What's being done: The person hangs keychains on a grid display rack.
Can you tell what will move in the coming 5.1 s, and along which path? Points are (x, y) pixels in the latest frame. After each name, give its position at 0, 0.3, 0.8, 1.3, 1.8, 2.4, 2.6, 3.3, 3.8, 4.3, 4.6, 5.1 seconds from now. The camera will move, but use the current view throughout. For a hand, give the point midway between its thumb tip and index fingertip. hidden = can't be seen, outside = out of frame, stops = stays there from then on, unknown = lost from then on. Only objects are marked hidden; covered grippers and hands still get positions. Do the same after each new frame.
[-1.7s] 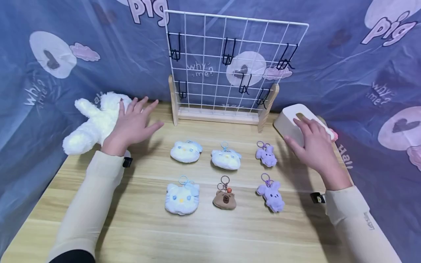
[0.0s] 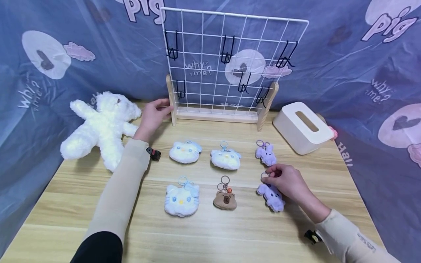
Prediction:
purple bunny plush keychain: (272, 197) (272, 197) (271, 197) (272, 196) (272, 195) (271, 185) (271, 180) (273, 158) (270, 146) (267, 134) (266, 130) (261, 125)
right hand: (269, 179) (270, 180) (271, 179) (273, 179) (276, 175) (284, 171) (285, 168) (291, 149) (292, 134) (287, 122) (283, 117) (276, 109)

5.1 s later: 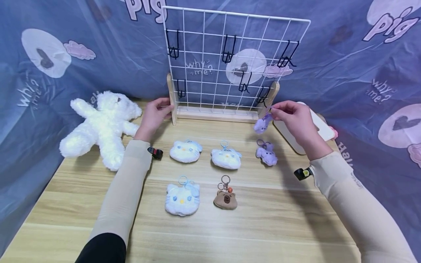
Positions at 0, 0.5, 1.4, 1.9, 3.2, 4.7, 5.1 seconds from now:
purple bunny plush keychain: (262, 125) (258, 121) (255, 115) stops
right hand: (277, 109) (273, 105) (272, 102) (271, 100) (273, 102) (245, 157) (238, 172)

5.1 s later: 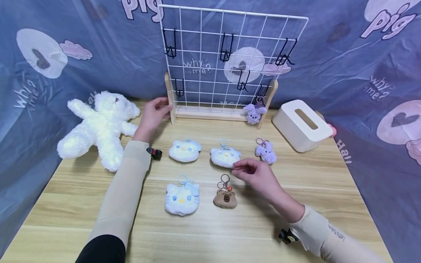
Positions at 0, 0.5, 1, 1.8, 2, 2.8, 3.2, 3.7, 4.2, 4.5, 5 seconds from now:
brown capybara plush keychain: (225, 198) (225, 198) (225, 198) (225, 198) (225, 197) (225, 197) (225, 194) (220, 175) (224, 168) (227, 157) (236, 138)
right hand: (237, 171) (233, 180) (230, 180) (230, 182) (228, 182) (231, 183) (232, 177) (232, 169) (234, 159) (239, 147) (248, 125)

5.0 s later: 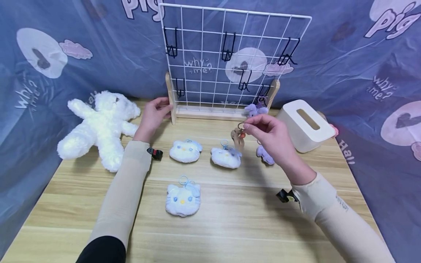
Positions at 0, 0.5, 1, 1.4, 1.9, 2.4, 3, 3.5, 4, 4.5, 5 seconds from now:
brown capybara plush keychain: (237, 139) (240, 128) (242, 117) (244, 111) (245, 108) (242, 107) stops
right hand: (249, 126) (253, 110) (256, 97) (257, 91) (257, 90) (254, 86) (253, 84) (254, 83) (256, 86) (255, 97) (234, 122)

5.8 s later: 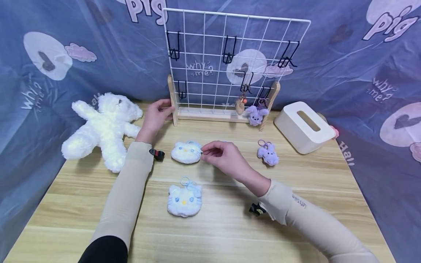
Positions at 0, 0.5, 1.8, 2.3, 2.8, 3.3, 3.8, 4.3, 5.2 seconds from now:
right hand: (205, 156) (192, 169) (185, 183) (186, 183) (186, 183) (188, 181) (188, 183) (186, 182) (182, 182)

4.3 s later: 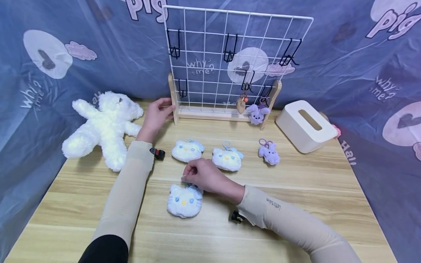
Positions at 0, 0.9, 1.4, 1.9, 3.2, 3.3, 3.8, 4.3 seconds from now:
white and blue cat plush keychain: (184, 201) (183, 201) (182, 188) (182, 171) (185, 129) (184, 128) (182, 118) (183, 115)
right hand: (186, 181) (183, 181) (182, 176) (181, 158) (184, 113) (185, 110) (185, 101) (186, 97)

